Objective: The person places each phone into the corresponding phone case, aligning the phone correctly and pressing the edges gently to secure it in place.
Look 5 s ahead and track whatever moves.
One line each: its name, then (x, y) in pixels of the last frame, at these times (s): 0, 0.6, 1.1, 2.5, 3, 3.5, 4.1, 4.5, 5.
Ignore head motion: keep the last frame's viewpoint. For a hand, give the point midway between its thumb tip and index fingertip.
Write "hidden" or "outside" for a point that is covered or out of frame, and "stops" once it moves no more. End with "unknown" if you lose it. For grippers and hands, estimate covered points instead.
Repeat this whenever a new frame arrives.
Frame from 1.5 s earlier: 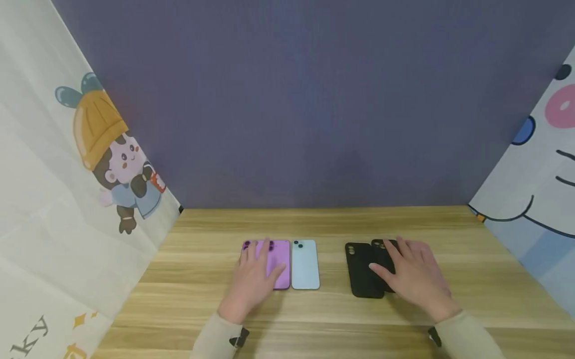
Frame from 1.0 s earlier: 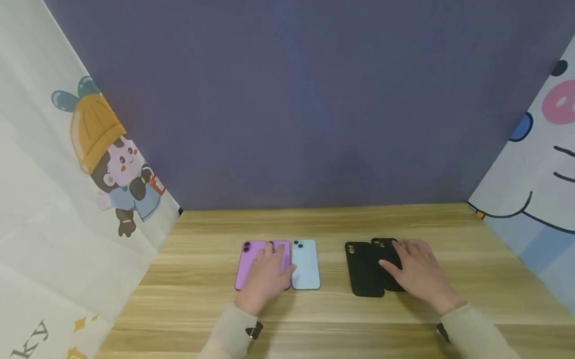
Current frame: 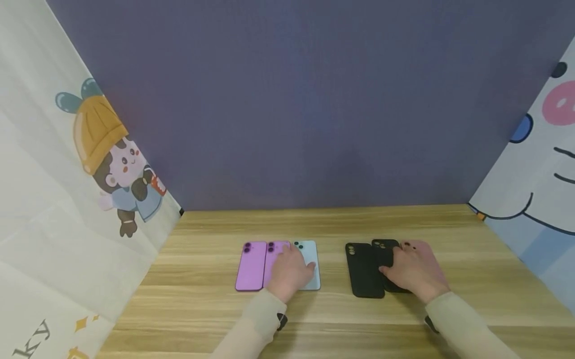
light blue phone: (306, 265) (306, 265) (308, 265) (316, 268) (317, 269) (323, 270) (324, 270) (324, 265) (327, 262)
black phone case: (389, 265) (390, 266) (389, 267) (390, 271) (390, 272) (388, 271) (382, 268) (372, 266) (361, 261)
left hand: (305, 257) (313, 270) (318, 274) (321, 270) (321, 272) (320, 271) (320, 266) (316, 259) (319, 257)
right hand: (392, 262) (391, 270) (389, 276) (387, 280) (388, 282) (389, 277) (381, 273) (373, 267) (363, 262)

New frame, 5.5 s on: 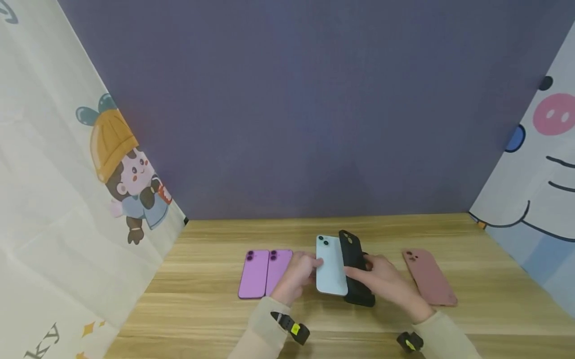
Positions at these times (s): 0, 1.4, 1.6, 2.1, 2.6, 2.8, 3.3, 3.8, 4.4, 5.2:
light blue phone: (332, 265) (331, 268) (330, 268) (330, 270) (331, 270) (332, 270) (333, 271) (336, 272) (335, 277) (336, 287)
black phone case: (355, 264) (344, 266) (343, 266) (342, 269) (338, 270) (338, 270) (337, 271) (336, 272) (335, 277) (336, 287)
left hand: (327, 263) (331, 266) (330, 266) (328, 267) (327, 268) (328, 266) (330, 263) (330, 266) (331, 270) (334, 278)
right hand: (354, 265) (343, 270) (345, 269) (354, 272) (352, 273) (351, 274) (349, 274) (348, 276) (356, 271) (361, 270)

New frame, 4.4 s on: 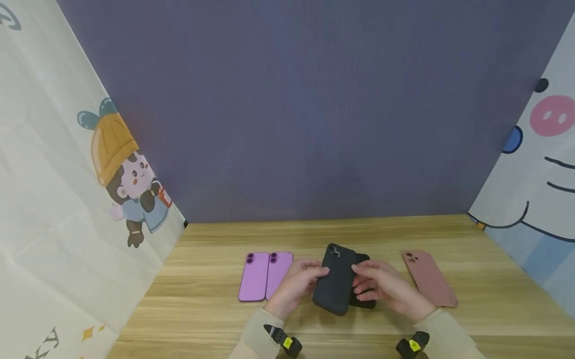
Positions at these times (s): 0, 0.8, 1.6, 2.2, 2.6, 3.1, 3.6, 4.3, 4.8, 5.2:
light blue phone: (335, 279) (337, 289) (333, 300) (332, 301) (332, 282) (336, 267) (337, 261) (333, 264) (334, 268) (337, 271)
black phone case: (335, 279) (337, 289) (333, 300) (332, 301) (332, 282) (336, 267) (337, 261) (333, 264) (334, 268) (337, 271)
left hand: (331, 272) (334, 280) (333, 288) (333, 286) (325, 270) (320, 267) (316, 272) (309, 274) (310, 277) (313, 281)
right hand: (356, 273) (361, 272) (368, 289) (368, 293) (366, 284) (370, 273) (371, 270) (366, 265) stops

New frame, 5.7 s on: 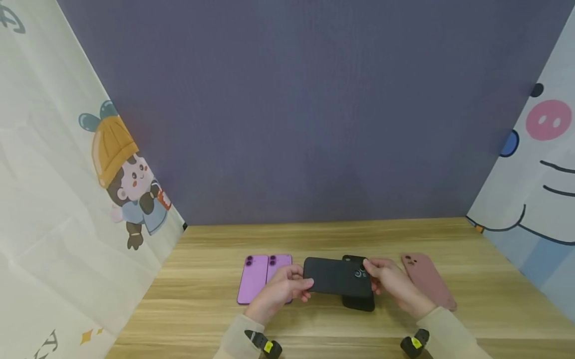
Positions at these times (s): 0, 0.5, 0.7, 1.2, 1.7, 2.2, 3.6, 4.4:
left hand: (312, 286) (311, 286) (310, 286) (311, 288) (310, 288) (310, 281) (317, 278) (315, 267)
right hand: (369, 270) (369, 271) (368, 272) (370, 272) (366, 271) (363, 270) (362, 273) (355, 278)

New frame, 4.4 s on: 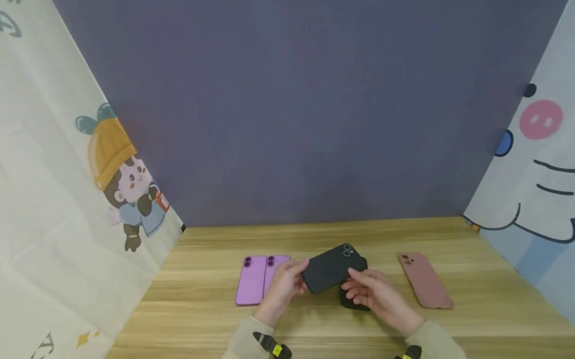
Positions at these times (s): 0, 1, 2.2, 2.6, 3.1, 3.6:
light blue phone: (333, 268) (336, 270) (330, 275) (327, 279) stops
black phone case: (333, 268) (336, 270) (330, 275) (327, 279) stops
left hand: (312, 267) (318, 278) (324, 284) (331, 292) (332, 291) (332, 301)
right hand: (352, 277) (352, 271) (346, 285) (343, 288) (339, 288) (338, 289)

